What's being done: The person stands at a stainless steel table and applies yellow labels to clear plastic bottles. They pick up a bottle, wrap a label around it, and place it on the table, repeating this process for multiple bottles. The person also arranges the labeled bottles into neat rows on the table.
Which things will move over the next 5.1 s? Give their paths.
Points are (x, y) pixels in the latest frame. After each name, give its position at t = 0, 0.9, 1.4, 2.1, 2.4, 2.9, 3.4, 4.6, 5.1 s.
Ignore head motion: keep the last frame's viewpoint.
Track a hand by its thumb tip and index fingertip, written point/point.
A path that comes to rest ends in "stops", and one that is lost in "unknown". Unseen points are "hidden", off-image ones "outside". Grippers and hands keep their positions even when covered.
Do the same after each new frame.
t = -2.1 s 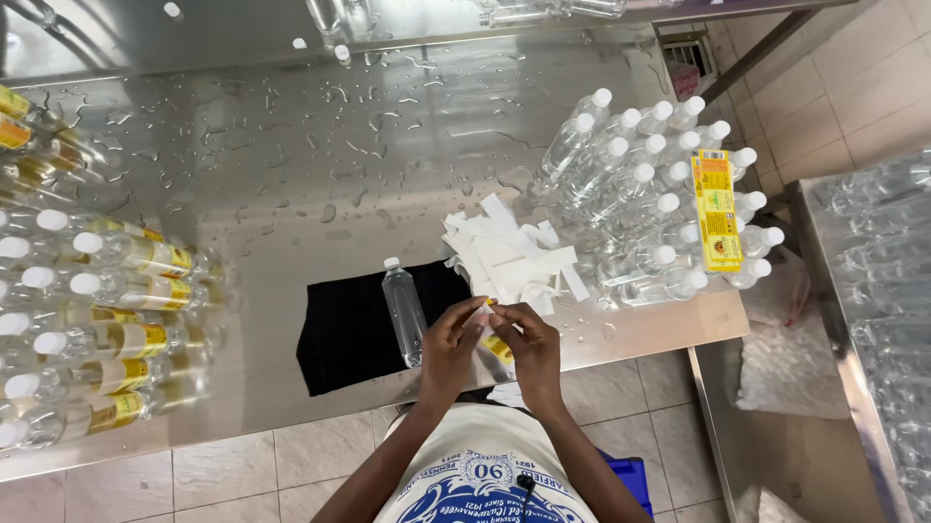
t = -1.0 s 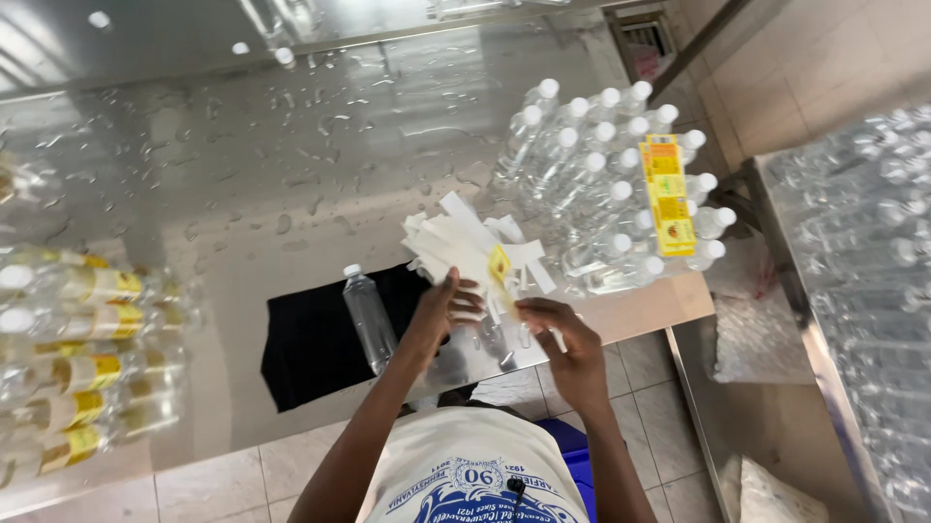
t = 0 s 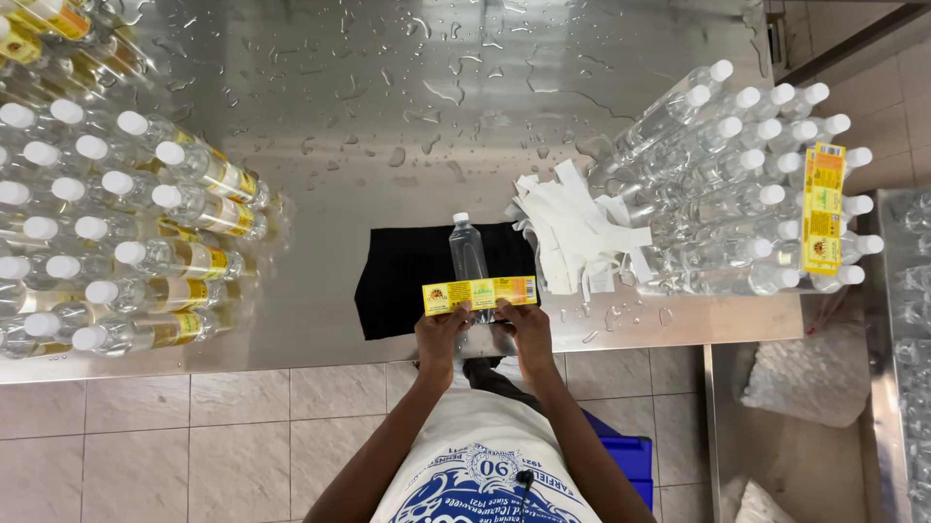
clear plastic bottle with white cap: (470, 266) (470, 266) (470, 266) (456, 257) (393, 268) (326, 302) (315, 324) (215, 259) (186, 269)
yellow label: (479, 293) (477, 295) (478, 294) (465, 290) (436, 294) (383, 324) (351, 362) (238, 262) hidden
left hand: (471, 308)/(455, 302) (465, 303)/(437, 296) (467, 303)/(449, 300) (464, 313)/(439, 287) (385, 291)/(408, 265) (327, 322)/(344, 259) (333, 332)/(321, 307) (240, 254)/(180, 278) (214, 291)/(136, 302)
right hand: (499, 309)/(500, 314) (494, 305)/(499, 316) (495, 305)/(498, 314) (464, 311)/(491, 296) (426, 338)/(462, 289) (373, 393)/(399, 324) (353, 363)/(338, 332) (513, 314)/(507, 300) (568, 315)/(559, 301)

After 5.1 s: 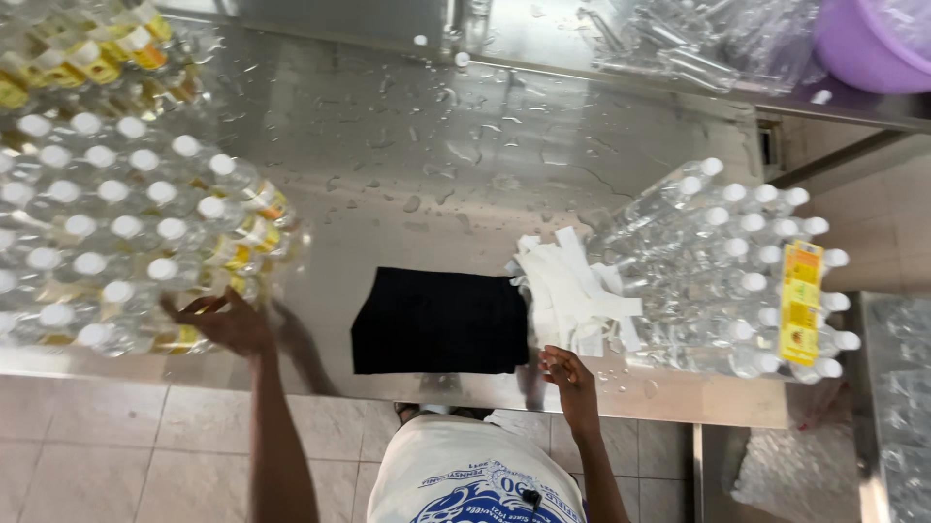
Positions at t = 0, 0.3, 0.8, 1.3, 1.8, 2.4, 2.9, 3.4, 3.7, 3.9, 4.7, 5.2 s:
clear plastic bottle with white cap: (695, 323) (695, 323) (695, 323) (676, 322) (472, 317) (453, 310) stops
yellow label: hidden hidden (789, 293) (788, 293) (701, 302) (488, 310) (462, 326) (433, 339) (424, 343) (426, 351) (430, 356) (433, 355)
left hand: (220, 304)/(147, 304) (190, 310)/(138, 320) (607, 343)/(605, 295) (690, 347)/(690, 305) (486, 300)/(461, 290) (461, 294)/(460, 291) (452, 333)/(450, 336) (417, 342)/(424, 335) (408, 345)/(416, 343) (407, 344)/(414, 347) (414, 352)/(426, 345) (415, 348)/(421, 336)
right hand: (554, 372)/(547, 357) (641, 365)/(640, 354) (799, 335)/(810, 337) (799, 340)/(818, 337) (726, 363)/(727, 356) (521, 374)/(518, 361) (454, 348)/(465, 321) (427, 360)/(436, 332) (421, 366)/(428, 339) (414, 373)/(427, 343) (417, 376)/(435, 346) (423, 376)/(440, 345)

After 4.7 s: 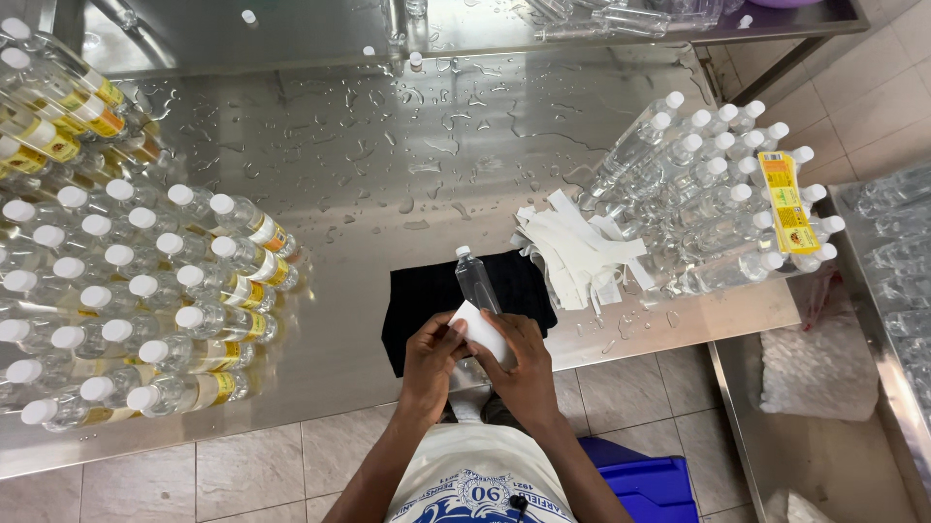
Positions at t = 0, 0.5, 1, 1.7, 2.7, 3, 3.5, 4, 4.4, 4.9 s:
yellow label: (482, 331) (483, 330) (477, 318) (504, 343) (599, 289) (605, 290) (621, 288) (587, 298) (515, 300) (524, 312)
white label backing strip: hidden hidden hidden hidden hidden hidden (617, 286) (603, 263) stops
left hand: (465, 332)/(472, 324) (463, 330)/(463, 318) (422, 325)/(405, 307) (514, 361)/(522, 331) (558, 331)/(588, 325) (582, 279)/(587, 267) (596, 285)/(597, 281) (574, 303)/(575, 294) (490, 318)/(492, 311) (495, 321)/(501, 307)
right hand: (474, 353)/(484, 320) (480, 351)/(488, 318) (521, 349)/(533, 314) (522, 349)/(523, 344) (629, 276)/(619, 261) (615, 278)/(612, 250) (632, 303)/(624, 277) (631, 270)/(618, 270) (636, 253)/(652, 236) (533, 319)/(533, 309)

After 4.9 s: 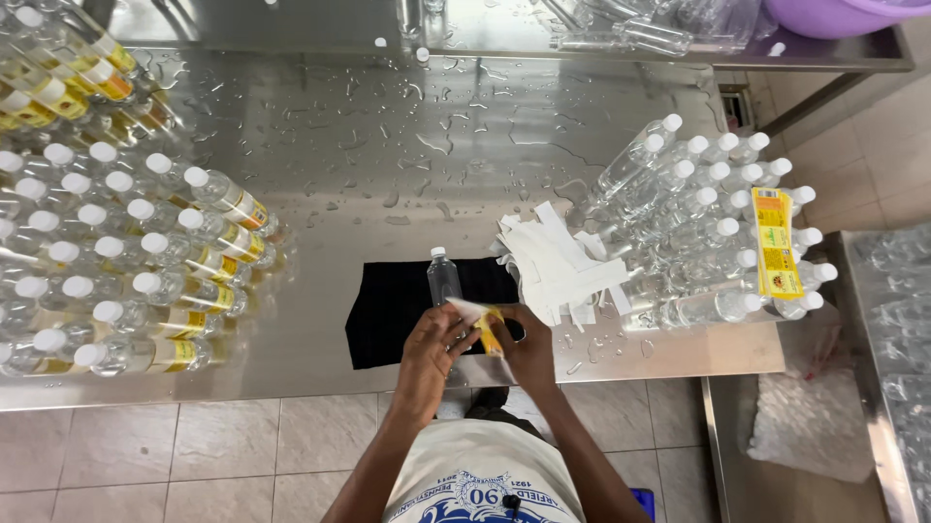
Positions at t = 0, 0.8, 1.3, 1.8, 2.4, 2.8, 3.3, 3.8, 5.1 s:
clear plastic bottle with white cap: (445, 288) (445, 288) (445, 288) (445, 288) (445, 288) (445, 288) (431, 279) (369, 303) hidden
yellow label: (480, 320) (456, 325) (457, 327) (456, 326) (454, 327) (451, 324) (445, 309) (417, 318) hidden
left hand: (446, 325)/(457, 312) (439, 329)/(441, 328) (444, 338)/(440, 339) (447, 335)/(447, 343) (446, 339)/(445, 346) (449, 340)/(441, 344) (452, 327)/(422, 313) (352, 311)/(358, 269) unknown
right hand: (492, 328)/(494, 318) (500, 359)/(496, 342) (466, 336)/(471, 345) (462, 331)/(473, 337) (462, 332)/(475, 337) (453, 344)/(494, 324) (449, 340)/(500, 304) (410, 370)/(462, 293) (627, 312)/(632, 291)

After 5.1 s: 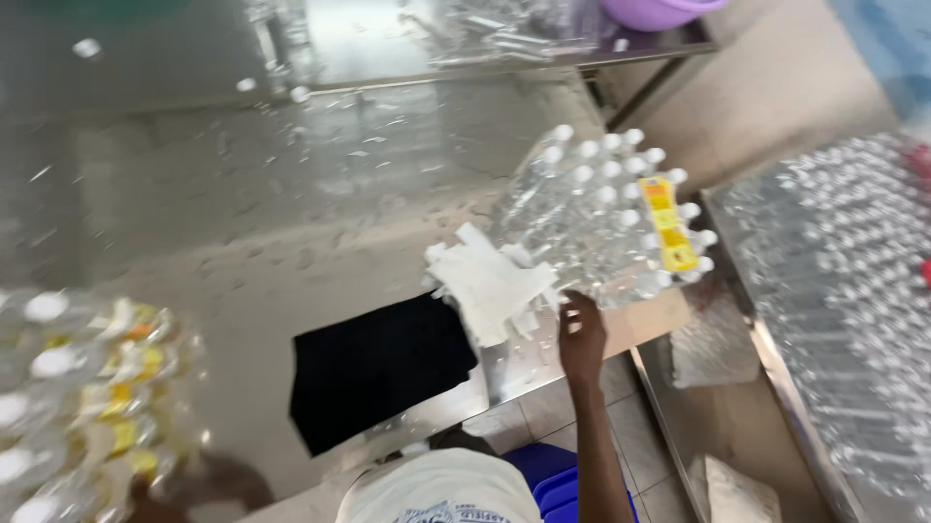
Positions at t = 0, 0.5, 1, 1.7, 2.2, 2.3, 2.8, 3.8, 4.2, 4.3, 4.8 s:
clear plastic bottle with white cap: (529, 186) (529, 186) (536, 189) (404, 352) (415, 352) (407, 346) stops
yellow label: (668, 224) (665, 228) (671, 229) (557, 295) (467, 320) (456, 332) (386, 377) (391, 417) (419, 398) (438, 401) (503, 361)
right hand: (566, 317)/(567, 298) (681, 264)/(686, 263) (702, 268)/(702, 270) (574, 332)/(568, 320) (497, 354)/(496, 343) (491, 366)/(486, 353) (398, 410)/(404, 368) (397, 427)/(395, 393) (426, 414)/(419, 383) (439, 404)/(435, 377) (521, 340)/(514, 352)

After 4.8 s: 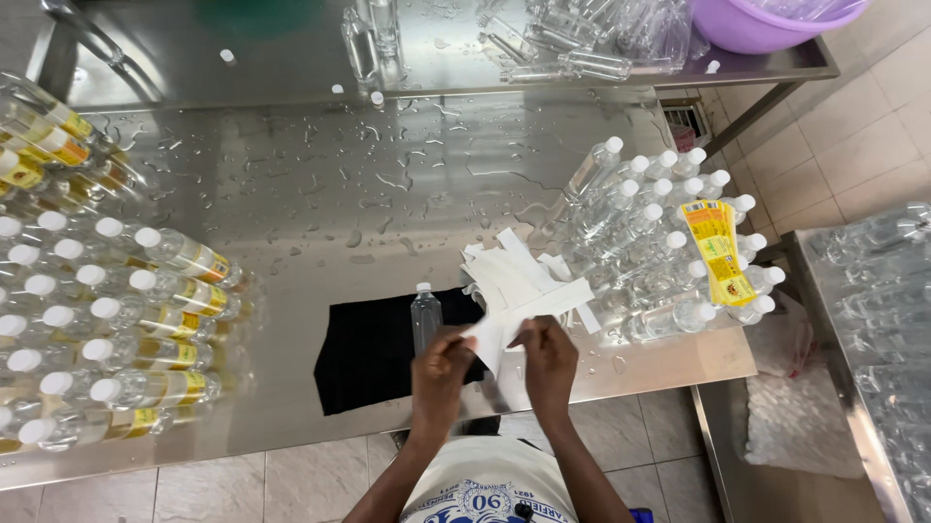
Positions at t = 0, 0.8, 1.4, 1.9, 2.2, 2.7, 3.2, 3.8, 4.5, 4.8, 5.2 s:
yellow label: (498, 349) (506, 345) (552, 345) (630, 317) (639, 299) (464, 334) (432, 350) (432, 360) (432, 363) (432, 362) (427, 356)
white label backing strip: hidden hidden (540, 342) (498, 305) (516, 300) hidden hidden hidden hidden hidden hidden
left hand: (471, 351)/(474, 338) (501, 324)/(488, 303) (535, 341)/(542, 327) (459, 298)/(459, 297) (502, 288)/(481, 284) (461, 346)/(462, 346) (423, 366)/(424, 364) (426, 368)/(421, 377) (427, 373)/(422, 378) (429, 374)/(419, 377) (413, 379)/(388, 356)
right hand: (531, 339)/(521, 349) (534, 319)/(526, 315) (548, 345)/(545, 337) (684, 328)/(682, 320) (655, 327)/(651, 311) (517, 389)/(504, 387) (452, 379)/(451, 379) (445, 370)/(450, 381) (446, 372)/(451, 381) (427, 379)/(455, 371) (427, 381)/(457, 364)

